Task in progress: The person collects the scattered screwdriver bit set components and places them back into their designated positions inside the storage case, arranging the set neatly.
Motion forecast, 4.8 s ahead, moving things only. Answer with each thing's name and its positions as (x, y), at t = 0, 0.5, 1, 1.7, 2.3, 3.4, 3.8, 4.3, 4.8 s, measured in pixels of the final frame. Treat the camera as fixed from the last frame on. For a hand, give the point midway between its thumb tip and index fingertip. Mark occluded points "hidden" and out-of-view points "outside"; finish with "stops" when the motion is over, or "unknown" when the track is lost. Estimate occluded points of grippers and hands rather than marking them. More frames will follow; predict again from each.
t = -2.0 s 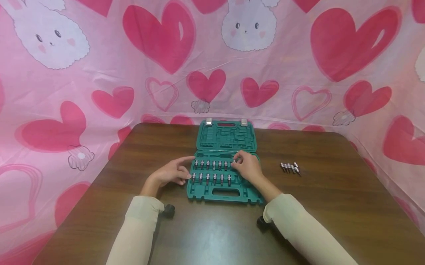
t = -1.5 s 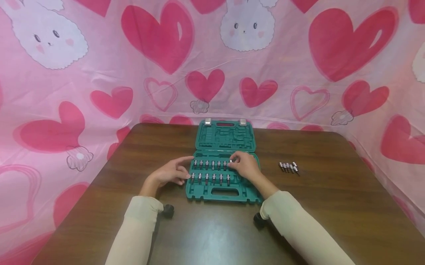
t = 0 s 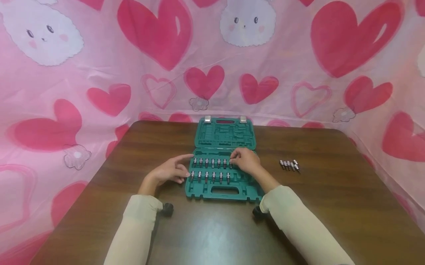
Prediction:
silver and black socket bit: (296, 163) (296, 163) (296, 163) (296, 163) (296, 164) (298, 161) (298, 160) (295, 157) (284, 156)
right hand: (230, 160) (237, 157) (253, 153) (287, 154) (295, 159) (298, 162) (299, 162) (296, 158) (285, 158)

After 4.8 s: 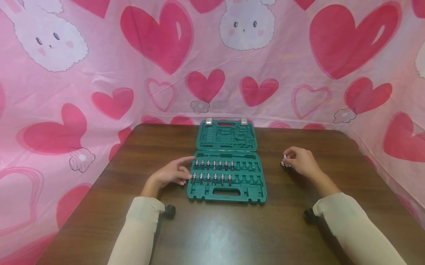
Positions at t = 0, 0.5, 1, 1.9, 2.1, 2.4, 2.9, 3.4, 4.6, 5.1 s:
silver and black socket bit: (285, 157) (277, 160) (270, 160) (250, 159) (245, 161) (242, 162) (238, 163) stops
right hand: (286, 159) (277, 161) (269, 161) (250, 161) (245, 162) (241, 163) (237, 164) (238, 163) (237, 162) (239, 158)

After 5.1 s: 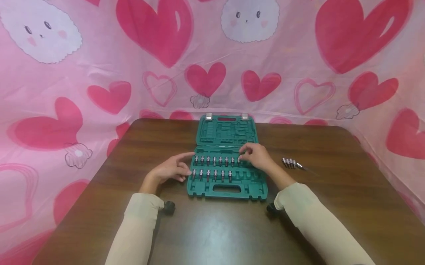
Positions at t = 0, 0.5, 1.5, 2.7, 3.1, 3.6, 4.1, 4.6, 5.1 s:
silver and black socket bit: (301, 166) (301, 166) hidden (300, 164) (302, 164) (298, 161) (286, 156) (272, 156) (260, 158)
right hand: (240, 155) (256, 152) (285, 160) (300, 165) (301, 166) (300, 162) (287, 157) (272, 157) (259, 158)

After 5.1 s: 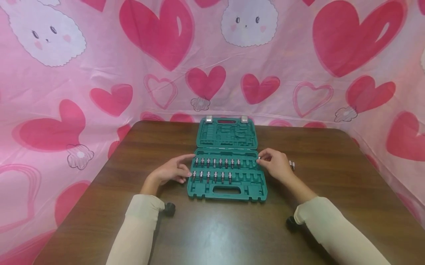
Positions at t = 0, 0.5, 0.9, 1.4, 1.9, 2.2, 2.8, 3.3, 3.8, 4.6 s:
silver and black socket bit: (259, 159) (251, 161) (247, 161) (245, 161) stops
right hand: (259, 160) (250, 162) (247, 162) (245, 161) (244, 162) (244, 161) (245, 161) (245, 161) (256, 158) (278, 160)

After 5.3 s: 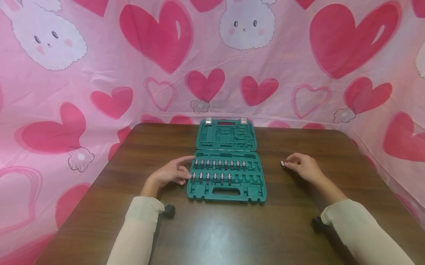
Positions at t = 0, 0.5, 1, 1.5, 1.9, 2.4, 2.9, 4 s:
silver and black socket bit: hidden (293, 166) (294, 166) (295, 166) (294, 166) (289, 161) (278, 160) (255, 159)
right hand: (288, 164) (294, 165) (294, 168) (296, 168) (296, 167) (291, 162) (279, 160) (255, 160)

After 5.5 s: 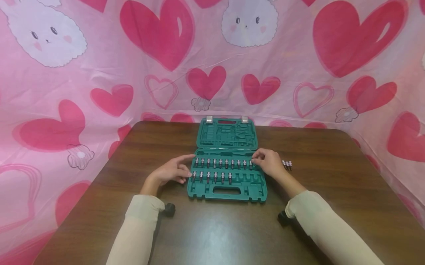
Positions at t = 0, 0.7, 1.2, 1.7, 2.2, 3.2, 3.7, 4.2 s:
silver and black socket bit: (290, 165) hidden hidden (290, 164) (290, 164) (292, 163) (286, 160) (272, 162)
right hand: (254, 160) (272, 155) (283, 158) (290, 163) (292, 165) (294, 165) (287, 162) (273, 163)

